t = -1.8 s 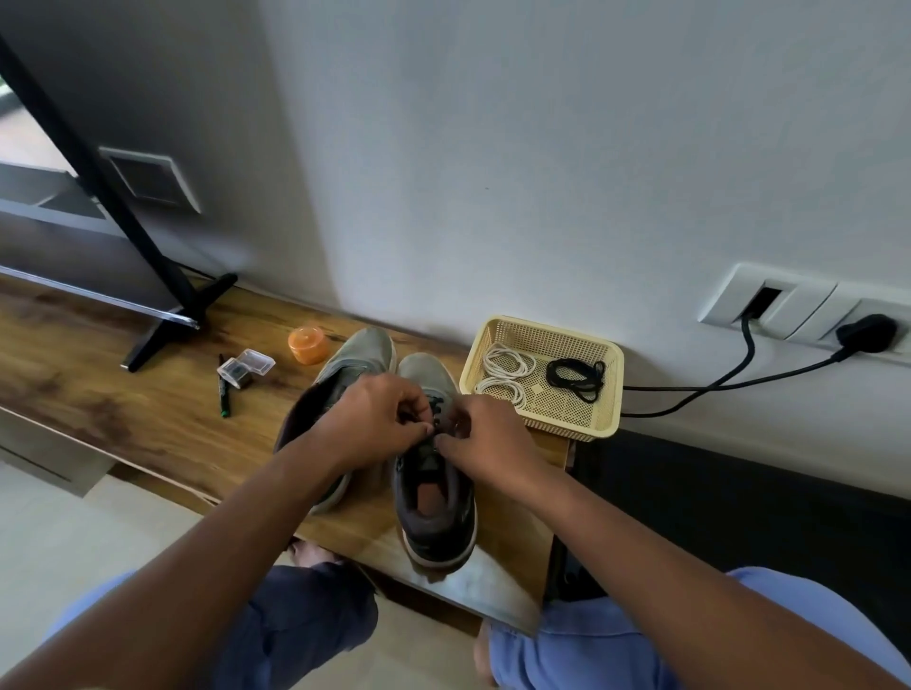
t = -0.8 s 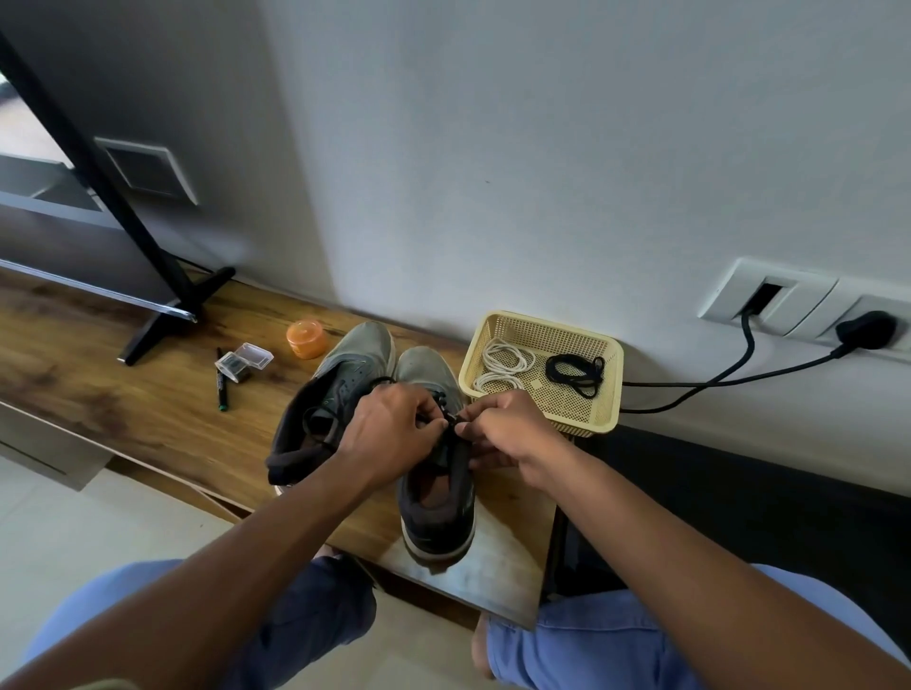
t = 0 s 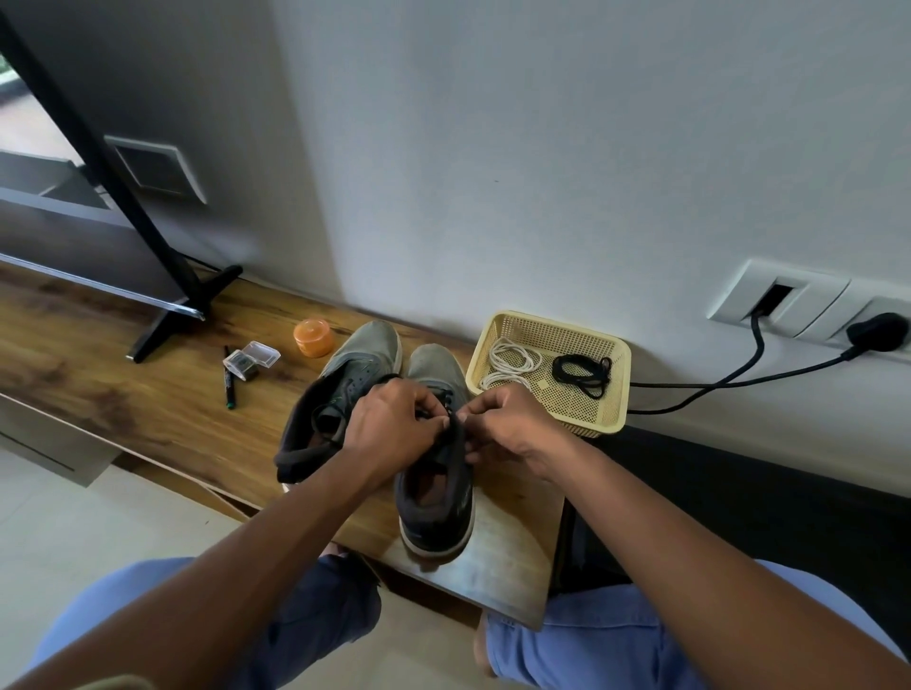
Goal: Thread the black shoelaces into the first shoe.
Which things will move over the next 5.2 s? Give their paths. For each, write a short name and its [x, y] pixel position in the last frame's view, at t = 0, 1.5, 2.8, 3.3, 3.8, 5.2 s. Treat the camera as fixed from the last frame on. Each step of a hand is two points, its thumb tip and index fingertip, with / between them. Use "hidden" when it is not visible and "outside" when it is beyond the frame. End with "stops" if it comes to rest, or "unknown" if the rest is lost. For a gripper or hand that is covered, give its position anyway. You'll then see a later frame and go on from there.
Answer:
grey sneaker: [436, 458] [442, 455] [444, 446] [443, 446] [443, 444] [434, 437]
black shoelace: [450, 410] [466, 406] [485, 353] [493, 331] [502, 288] [424, 397]
left hand: [445, 414]/[442, 417] [460, 430]/[457, 400] [457, 430]/[446, 394] [456, 431]/[445, 392] [456, 434]/[443, 391] [400, 418]/[391, 422]
right hand: [459, 419]/[458, 424] [475, 348]/[475, 372] [562, 227]/[557, 251] [589, 164]/[582, 187] [620, 90]/[526, 107] [440, 395]/[460, 402]

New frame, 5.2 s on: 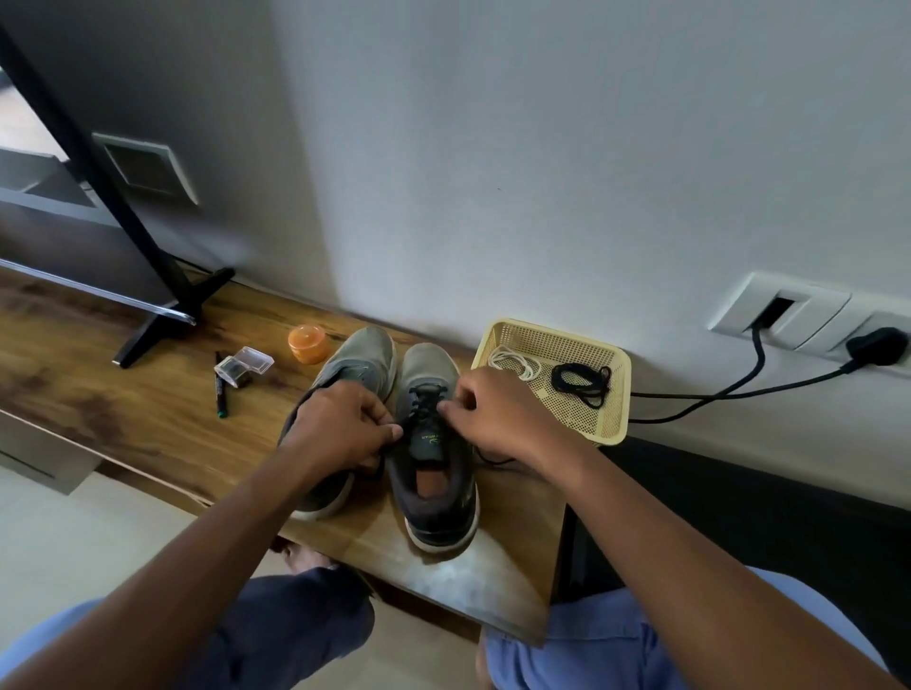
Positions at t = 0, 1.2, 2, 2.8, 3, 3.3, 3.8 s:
black shoelace: [424, 408] [407, 422] [407, 423] [400, 423] [401, 423] [398, 422] [388, 420]
left hand: [399, 429]/[390, 434] [393, 427]/[394, 429] [392, 423]/[395, 427] [385, 418]/[391, 424] [385, 418]/[392, 424] [382, 422]/[392, 424] [369, 406]/[380, 414]
right hand: [441, 406]/[461, 414] [410, 425]/[415, 423] [403, 423]/[414, 432] [403, 429]/[403, 421] [403, 423]/[408, 417] [401, 423]/[415, 411] [383, 436]/[406, 402]

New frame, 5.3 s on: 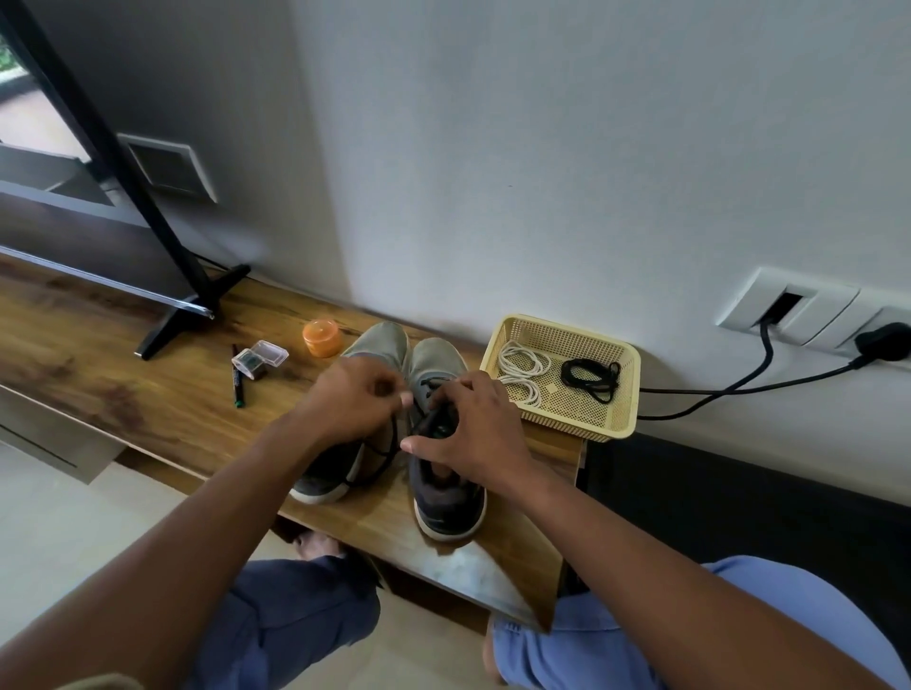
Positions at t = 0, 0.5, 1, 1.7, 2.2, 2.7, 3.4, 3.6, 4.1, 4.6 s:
black shoelace: [394, 434] [391, 403] [398, 434] [404, 422] [431, 403] [431, 405] [404, 387] [405, 367] [436, 327] [390, 384]
left hand: [405, 395]/[404, 402] [331, 371]/[345, 326] [397, 401]/[397, 404] [401, 407]/[402, 405] [415, 417]/[397, 427] [406, 422]/[419, 424] [380, 335]/[382, 333] [399, 319]/[401, 313] [341, 308]/[359, 304] [357, 329]/[373, 325]
right hand: [402, 442]/[433, 408] [401, 442]/[430, 406] [409, 449]/[428, 404] [420, 444]/[452, 381] [456, 433]/[469, 423] [454, 425]/[459, 418] [452, 426]/[457, 405] [405, 387]/[407, 346] [468, 323]/[462, 348] [410, 398]/[445, 387]

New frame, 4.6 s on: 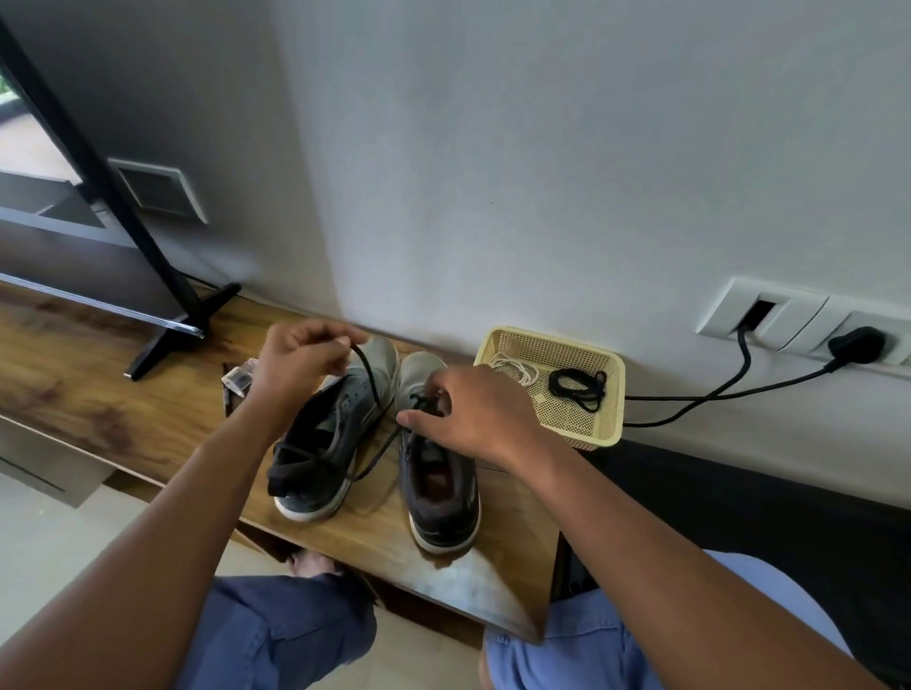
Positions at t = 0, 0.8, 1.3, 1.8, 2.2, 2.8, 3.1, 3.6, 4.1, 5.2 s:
black shoelace: [379, 398] [402, 376] [385, 364] [397, 365] [385, 406] [434, 416] [438, 418] [448, 417] [450, 417] [429, 410]
left hand: [344, 345]/[360, 341] [387, 323]/[387, 326] [315, 292]/[318, 295] [314, 295]/[313, 296] [385, 341]/[383, 345] [424, 428]/[426, 420] [431, 433]/[440, 422] [445, 429]/[444, 431] [447, 421]/[446, 426] [422, 425]/[427, 424]
right hand: [398, 412]/[433, 400] [414, 372]/[422, 372] [389, 406]/[408, 420] [427, 363]/[404, 354] [447, 395]/[427, 377] [436, 438]/[455, 433] [450, 433]/[455, 433] [467, 436]/[467, 428] [470, 441]/[465, 431] [438, 464]/[437, 451]

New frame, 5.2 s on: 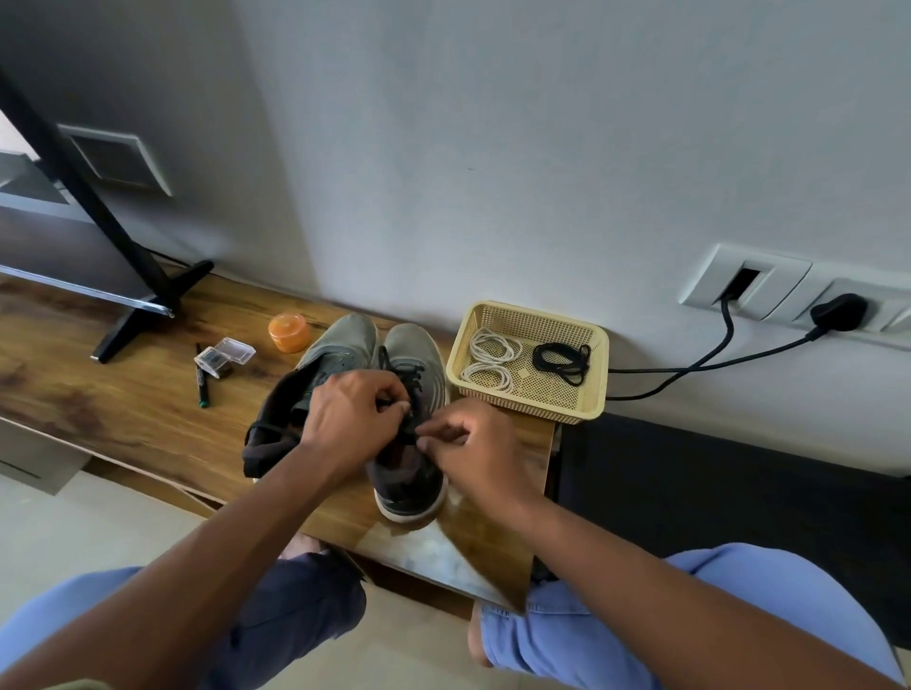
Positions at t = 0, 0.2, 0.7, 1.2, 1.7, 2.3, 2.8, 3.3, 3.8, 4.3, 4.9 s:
black shoelace: [408, 387] [405, 383] [401, 386] [400, 386] [399, 383] [396, 376] [393, 375] [395, 376] [398, 378] [401, 381] [413, 381]
left hand: [401, 402]/[406, 401] [395, 400]/[399, 401] [369, 388]/[375, 394] [380, 398]/[379, 399] [384, 401]/[381, 400] [379, 386]/[384, 392] [373, 391]/[385, 399] [375, 389]/[388, 397] [380, 388]/[393, 397] [388, 391]/[393, 402] [406, 394]/[407, 400]
right hand: [418, 441]/[417, 428] [406, 441]/[430, 434] [408, 433]/[411, 418] [409, 435]/[404, 418] [396, 425]/[414, 412] [405, 413]/[410, 396] [392, 417]/[409, 389] [394, 417]/[411, 389] [380, 420]/[411, 398] [409, 408]/[414, 400] [436, 408]/[423, 405]

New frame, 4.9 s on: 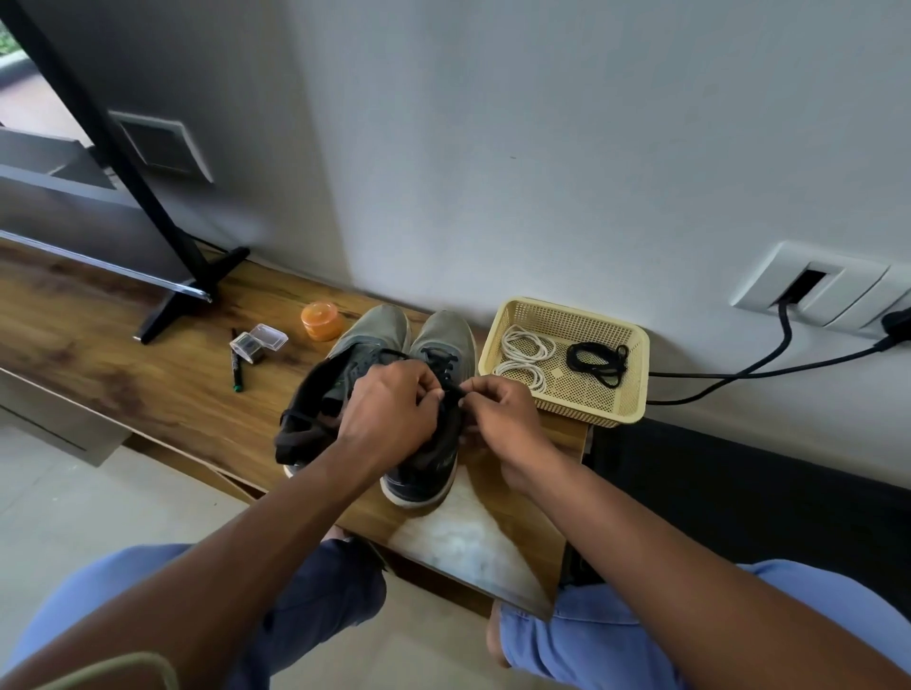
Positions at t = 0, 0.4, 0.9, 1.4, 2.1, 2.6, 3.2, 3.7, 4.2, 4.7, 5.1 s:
black shoelace: [444, 376] [444, 379] [445, 378] [444, 377] [445, 377] [443, 377] [444, 374] [450, 372] [457, 379] [470, 364] [512, 340]
left hand: [437, 388]/[437, 394] [437, 390]/[437, 396] [435, 384]/[436, 393] [436, 392]/[436, 399] [439, 386]/[438, 396] [441, 386]/[439, 395] [434, 390]/[438, 392] [458, 400]/[452, 350] [473, 422]/[452, 368] [476, 422]/[450, 373] [474, 420]/[446, 373]
right hand: [466, 404]/[454, 400] [461, 403]/[451, 396] [461, 400]/[451, 391] [462, 400]/[451, 389] [461, 398]/[450, 388] [451, 398]/[448, 385] [457, 387]/[451, 385] [454, 385]/[451, 387] [470, 379]/[465, 378] [516, 330]/[508, 335] [605, 289]/[604, 268]

